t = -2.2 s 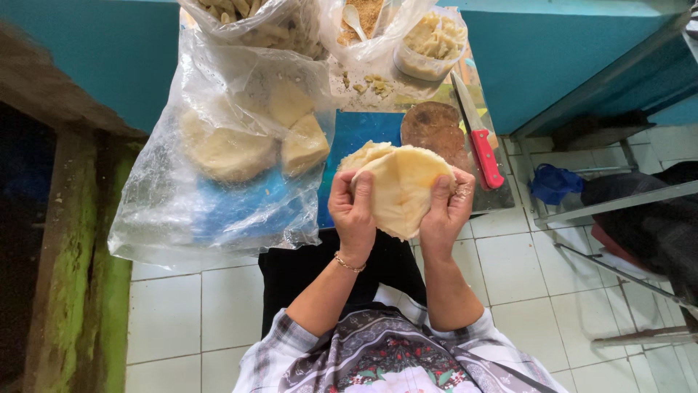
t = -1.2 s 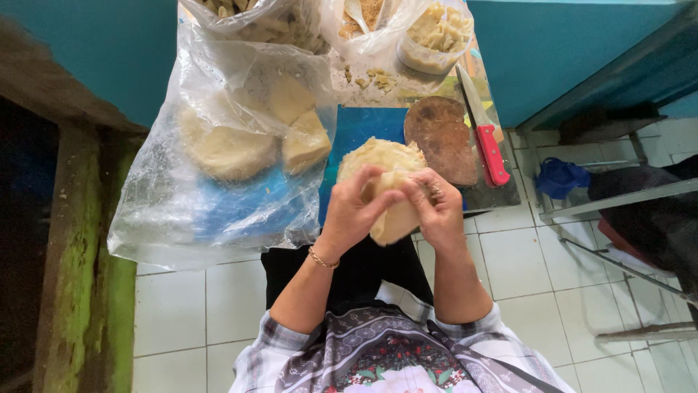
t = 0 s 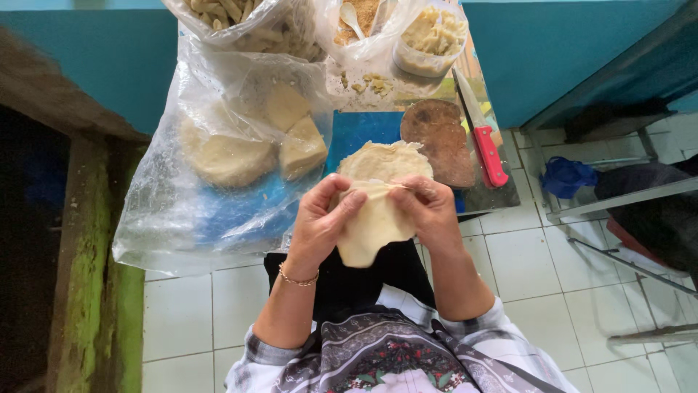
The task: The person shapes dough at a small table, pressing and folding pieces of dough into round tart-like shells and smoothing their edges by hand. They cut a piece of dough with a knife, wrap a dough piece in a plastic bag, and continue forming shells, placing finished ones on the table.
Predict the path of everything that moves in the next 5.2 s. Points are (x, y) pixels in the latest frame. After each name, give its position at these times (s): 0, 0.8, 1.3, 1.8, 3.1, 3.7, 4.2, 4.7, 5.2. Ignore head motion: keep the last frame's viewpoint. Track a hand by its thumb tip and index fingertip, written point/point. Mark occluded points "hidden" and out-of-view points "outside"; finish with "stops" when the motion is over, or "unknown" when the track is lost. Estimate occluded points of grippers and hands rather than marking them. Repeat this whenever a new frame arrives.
thin round dough sheet: (371, 222) (433, 138) stops
thin round dough sheet: hidden hidden hidden hidden hidden hidden hidden (394, 205) (433, 189)
layered round dough sheet: (387, 166) (387, 166) (387, 166) (380, 179) (371, 188) (364, 194) (376, 201) (354, 206) (329, 202)
left hand: (361, 196)/(362, 195) (384, 219)/(382, 203) (367, 205)/(366, 197) (364, 212)/(358, 195) (368, 214)/(360, 205) (372, 194)/(365, 182) (368, 199)/(365, 192) (347, 203)/(344, 195) (303, 209)/(298, 205)
right hand: (394, 191)/(392, 188) (450, 114)/(456, 111) (390, 222)/(395, 208) (399, 192)/(398, 184) (389, 196)/(388, 193) (381, 197)/(388, 189) (396, 180)/(397, 163) (399, 187)/(385, 174) (459, 154)/(463, 146)

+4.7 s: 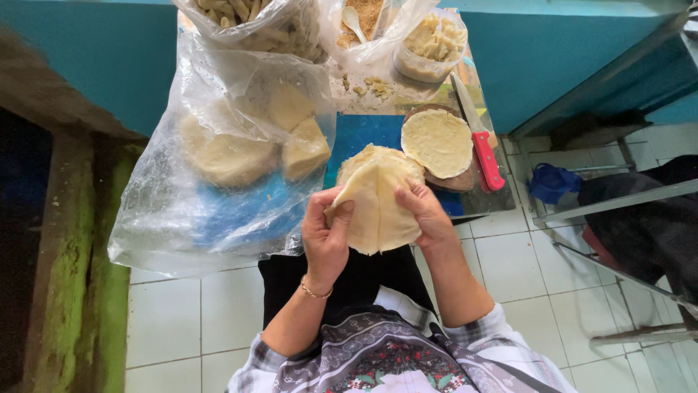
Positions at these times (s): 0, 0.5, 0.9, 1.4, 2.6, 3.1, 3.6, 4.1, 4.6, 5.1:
thin round dough sheet: (395, 207) (431, 193) (447, 124) (435, 141) stops
layered round dough sheet: (362, 207) (338, 204) (350, 219) (354, 226) (395, 188) (400, 189) (402, 192) (396, 201) (401, 206) (396, 217)
left hand: (348, 205)/(345, 197) (304, 210)/(299, 206) (325, 218)/(322, 211) (340, 214)/(337, 206) (387, 206)/(386, 190) (392, 207)/(392, 199) (390, 206)/(392, 198) (380, 207)/(382, 196) (393, 213)/(393, 205) (390, 214)/(385, 205)
right hand: (398, 190)/(384, 177) (457, 158)/(461, 151) (473, 100)/(472, 96) (454, 128)/(466, 118) (398, 206)/(402, 197) (399, 214)/(405, 201) (407, 212)/(407, 203) (408, 208)/(409, 203) (411, 200)/(413, 189) (404, 195)/(409, 193)

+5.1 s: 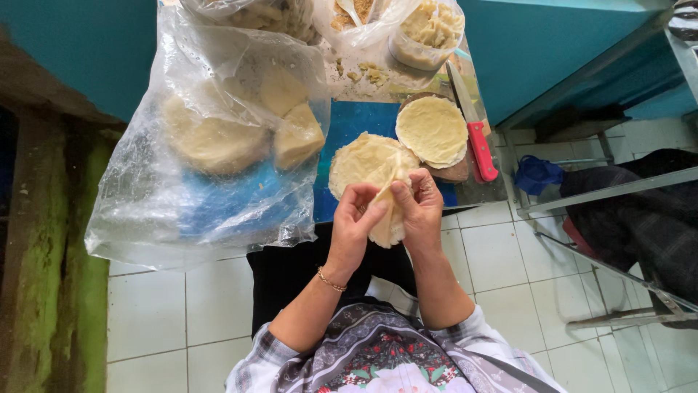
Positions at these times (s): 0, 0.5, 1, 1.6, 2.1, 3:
left hand: (383, 204)/(378, 194) (380, 205)/(378, 201) (388, 211)/(385, 202) (386, 217)/(380, 211) (368, 200)/(367, 206) (378, 215)/(377, 202)
right hand: (397, 184)/(402, 182) (402, 189)/(401, 188) (392, 198)/(399, 192) (393, 199)/(397, 185) (407, 194)/(413, 179) (393, 202)/(404, 186)

